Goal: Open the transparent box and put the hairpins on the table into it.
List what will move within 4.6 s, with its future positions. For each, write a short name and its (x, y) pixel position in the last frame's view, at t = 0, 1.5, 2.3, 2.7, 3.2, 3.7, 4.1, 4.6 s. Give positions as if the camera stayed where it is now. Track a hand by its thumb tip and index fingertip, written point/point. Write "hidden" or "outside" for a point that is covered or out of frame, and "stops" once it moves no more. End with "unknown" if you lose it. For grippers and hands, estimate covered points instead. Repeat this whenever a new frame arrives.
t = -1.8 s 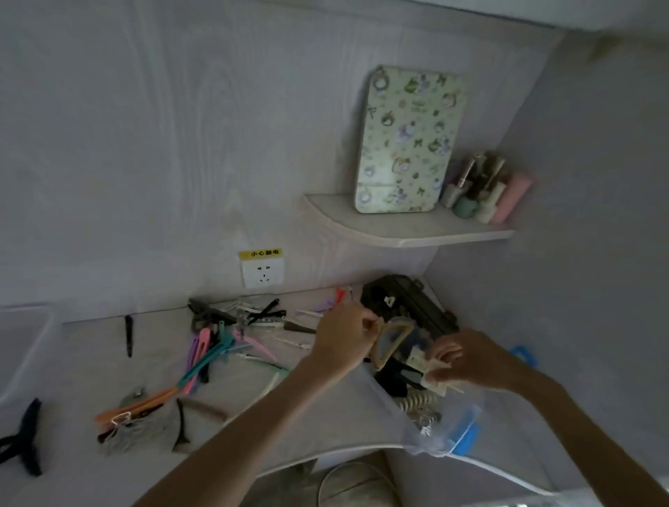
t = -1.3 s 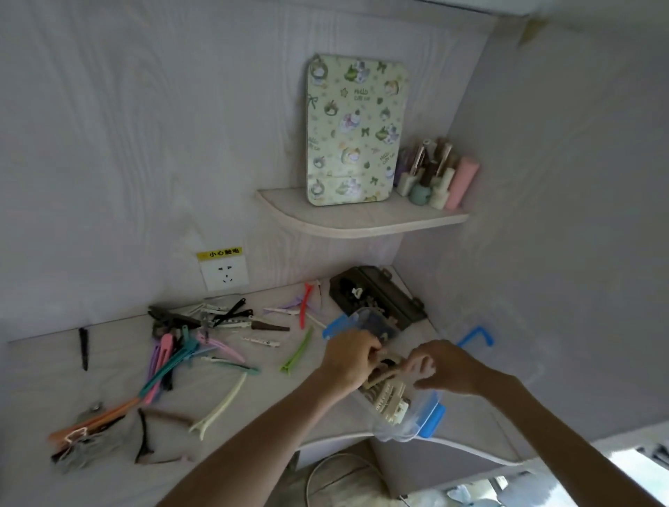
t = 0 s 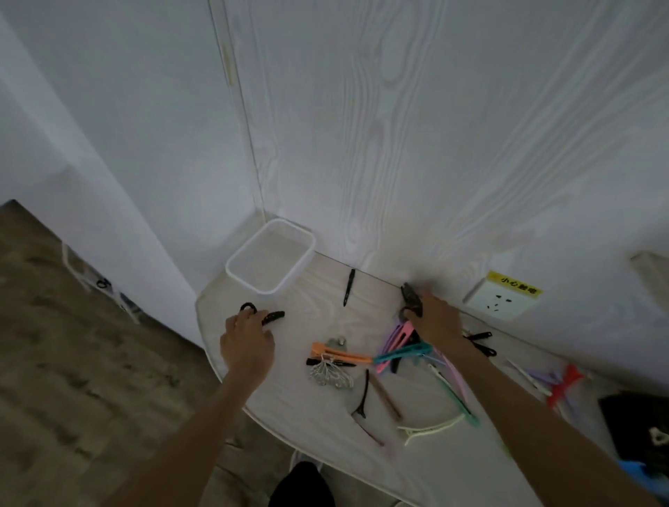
black claw clip: (259, 315) outside hidden hidden hidden hidden hidden hidden
dark grey claw clip: (411, 302) outside hidden hidden hidden hidden hidden hidden
transparent box with hinged lid: (271, 258) (271, 258) (271, 258) (280, 263) (296, 290) (297, 300) stops
left hand: (264, 328)/(266, 308) outside (418, 326)/(429, 330) (270, 258)/(266, 236) (277, 290)/(284, 262) (281, 344)/(301, 291) (275, 350)/(300, 290) (289, 307)/(294, 278)
right hand: (406, 308)/(421, 294) outside (505, 376)/(501, 385) (317, 281)/(321, 278) (300, 285)/(298, 303) (308, 311)/(301, 330) (309, 311)/(304, 335) (337, 337)/(328, 312)

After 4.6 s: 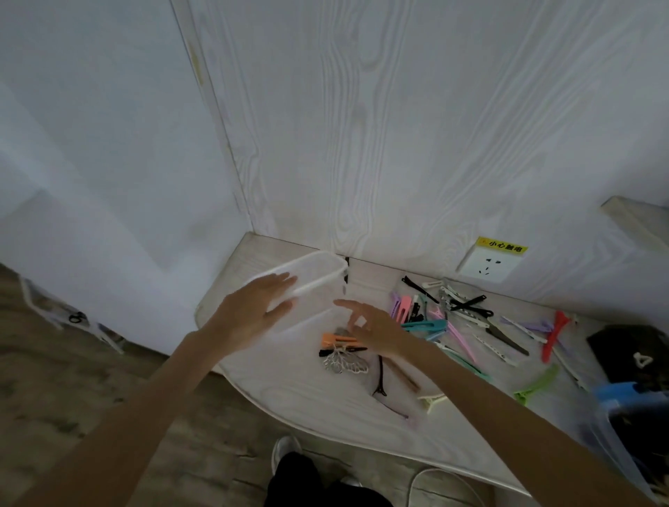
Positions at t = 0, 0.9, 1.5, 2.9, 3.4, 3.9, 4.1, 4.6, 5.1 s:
transparent box with hinged lid: (298, 293) (285, 287) (274, 274) stops
orange hair clip: (340, 340) (340, 340) (340, 340) (366, 321) (290, 265) (245, 262) (269, 263) (287, 281) (287, 281)
teal hair clip: (423, 327) (423, 327) (423, 327) (402, 335) (377, 283) (275, 286) stops
pink and purple hair clips: (400, 309) (400, 309) (400, 309) (400, 309) (400, 309) (400, 309) (400, 309) (394, 332) (400, 328)
left hand: (301, 301)/(297, 274) (270, 282)/(261, 244) (265, 299)/(241, 256) (362, 325)/(356, 328) (284, 269)/(288, 273) (237, 274)/(245, 267) (258, 271)/(270, 272) (368, 313)/(365, 298) (388, 327)/(389, 313)
right hand: (347, 324)/(334, 302) (330, 322)/(324, 318) (321, 293)/(315, 293) (414, 335)/(412, 333) (368, 287)/(359, 277) (287, 276)/(268, 263) (323, 261)/(309, 256) (421, 335)/(393, 310) (402, 336)/(406, 320)

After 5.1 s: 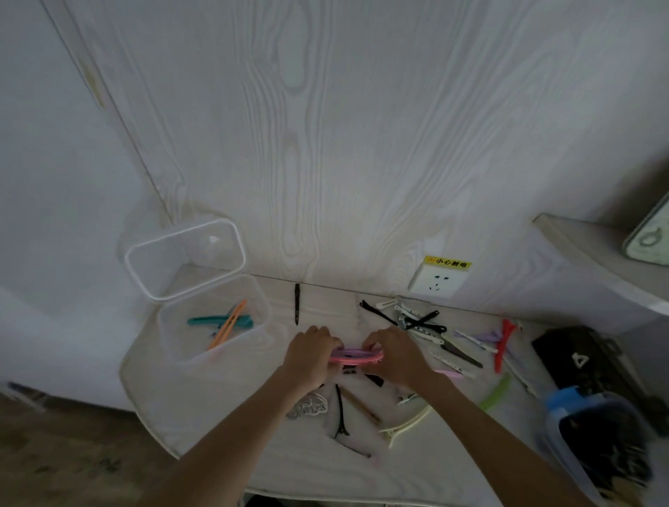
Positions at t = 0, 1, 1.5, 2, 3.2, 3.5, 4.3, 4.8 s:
pink and purple hair clips: (356, 356) (221, 329) (221, 334) (221, 334) (221, 334) (221, 334) (221, 334) hidden
bunch of black and blue hair clips: (359, 363) (359, 363) (369, 370) (373, 370) (214, 333) (214, 333) (214, 333) hidden
black hair clip: (297, 303) (297, 303) (297, 303) (297, 303) (297, 293) (312, 298) (324, 331) (285, 302)
black hair clip: (377, 313) (377, 313) (377, 313) (377, 313) (368, 310) (346, 336) (356, 337) (333, 298)
left hand: (343, 357)/(344, 341) (209, 334)/(196, 330) (355, 378)/(362, 340) (352, 369)/(349, 360) (307, 319)/(301, 296) (312, 309)/(313, 290) (323, 338)/(323, 326) (288, 301)/(284, 302)
right hand: (359, 365)/(362, 347) (318, 324)/(310, 321) (382, 384)/(386, 353) (385, 369)/(381, 360) (362, 325)/(376, 297) (364, 341)/(345, 322) (359, 335)/(353, 335) (333, 306)/(332, 300)

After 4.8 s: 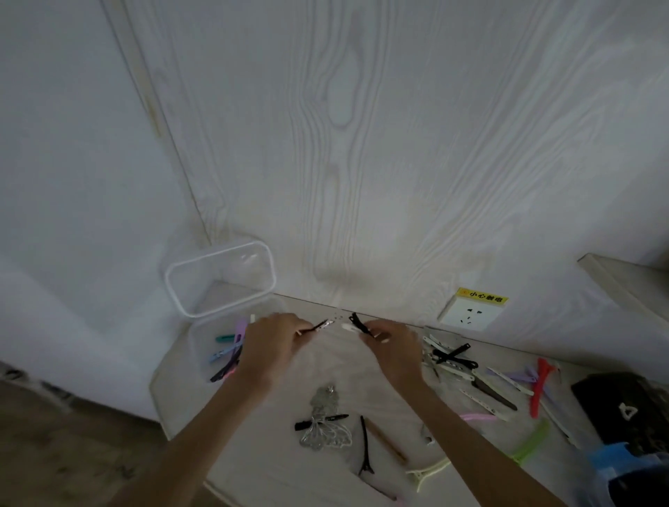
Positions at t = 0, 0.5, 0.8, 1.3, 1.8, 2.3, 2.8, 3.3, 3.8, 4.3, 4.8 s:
black hair clip: (316, 327) (233, 327) hidden hidden hidden hidden hidden hidden hidden hidden hidden
black hair clip: (362, 325) (263, 332) hidden hidden hidden hidden hidden hidden hidden hidden hidden
pale yellow hair clip: (429, 471) (429, 471) (429, 471) (429, 471) (402, 391) (308, 316) (230, 311) (233, 347) stops
light pink hair clip: (477, 418) (477, 418) (477, 418) (477, 418) (450, 403) (358, 342) (235, 345) stops
brown hair clip: (386, 441) (386, 441) (386, 441) (386, 441) (386, 441) (386, 441) (386, 441) (386, 441) (350, 358) (231, 347) (231, 357)
mint green hair clip: hidden hidden hidden hidden hidden (399, 391) (399, 391) (399, 391) (397, 381) (276, 339) hidden
left hand: (319, 327)/(314, 327) (236, 326)/(231, 322) (286, 322)/(292, 315) (448, 477)/(438, 391) (392, 397)/(396, 390) (311, 328)/(310, 322) (224, 316)/(230, 300) (335, 369)/(345, 356) (342, 357)/(345, 356) (218, 346)/(225, 330) (352, 351)/(384, 336)
right hand: (362, 334)/(361, 328) (289, 335)/(276, 326) (429, 346)/(415, 347) (470, 450)/(466, 402) (467, 418)/(459, 407) (372, 350)/(369, 346) (297, 332)/(277, 322) (372, 393)/(384, 350) (407, 380)/(394, 363) (280, 336)/(266, 326) (429, 382)/(447, 350)

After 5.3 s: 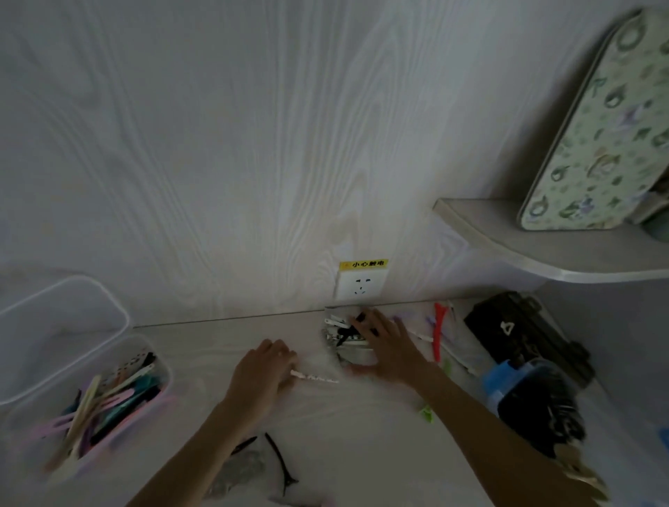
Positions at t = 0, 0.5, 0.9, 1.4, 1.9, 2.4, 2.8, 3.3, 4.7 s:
bunch of black, white and metal hair clips: (348, 333) (311, 359) (310, 360) (295, 362) (97, 387) (118, 395) stops
silver butterfly claw clip: (238, 473) (238, 473) (238, 473) (238, 473) (238, 473) (238, 473) (243, 432) (225, 378) (227, 381)
black hair clip: (280, 462) (280, 462) (280, 462) (280, 462) (280, 462) (280, 462) (292, 443) (301, 455) (254, 454)
black hair clip: (223, 459) (223, 459) (223, 459) (223, 459) (223, 459) (223, 459) (223, 446) (223, 451) (237, 461)
thin mauve hair clip: (301, 503) (301, 503) (301, 503) (301, 503) (301, 503) (301, 503) (301, 503) (302, 471) (254, 472)
left hand: (292, 393)/(293, 379) (310, 398)/(296, 333) (300, 380)/(282, 356) (272, 365)/(272, 360) (57, 407)/(59, 399) (198, 466)/(206, 427) (241, 457)/(237, 416) (203, 374)/(201, 378) (242, 482)/(240, 424)
right hand: (346, 362)/(353, 311) (314, 392)/(326, 323) (337, 373)/(335, 354) (318, 372)/(311, 365) (123, 393)/(108, 383) (239, 425)/(240, 416) (295, 452)/(295, 435) (295, 481)/(287, 432) (257, 480)/(248, 438)

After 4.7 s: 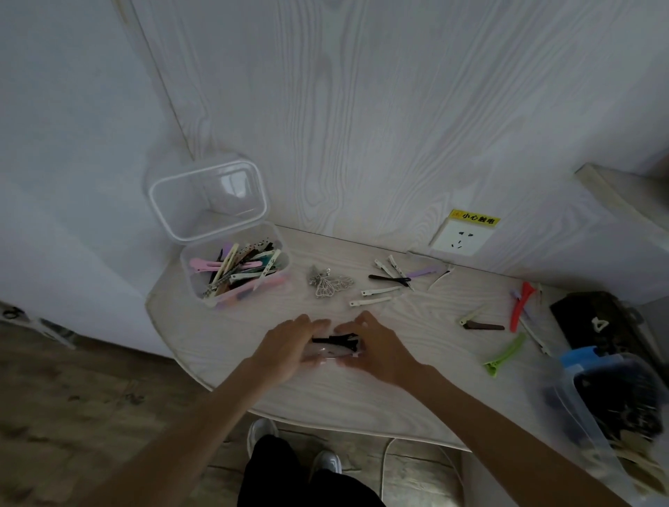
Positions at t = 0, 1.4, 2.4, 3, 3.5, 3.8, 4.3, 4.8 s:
bunch of white and black hair clips: (385, 283) (390, 283) (378, 322) (364, 320) (240, 247) (252, 254) stops
lavender hair clip: (420, 274) (420, 274) (420, 274) (420, 274) (420, 274) (420, 274) (399, 300) (398, 318)
thin white hair clip: hidden hidden hidden (344, 331) (344, 331) (344, 331) (366, 312) (399, 302)
left hand: (325, 357)/(330, 317) (376, 299)/(379, 273) (386, 344)/(385, 295) (363, 321)/(356, 315) (231, 254)/(221, 248) (243, 253)/(246, 248) (354, 316)/(350, 313) (390, 326)/(386, 311)
right hand: (337, 360)/(335, 329) (450, 296)/(442, 280) (395, 349)/(391, 310) (373, 320)/(372, 315) (249, 250)/(244, 237) (328, 241)/(316, 235) (421, 325)/(400, 297) (451, 301)/(437, 274)

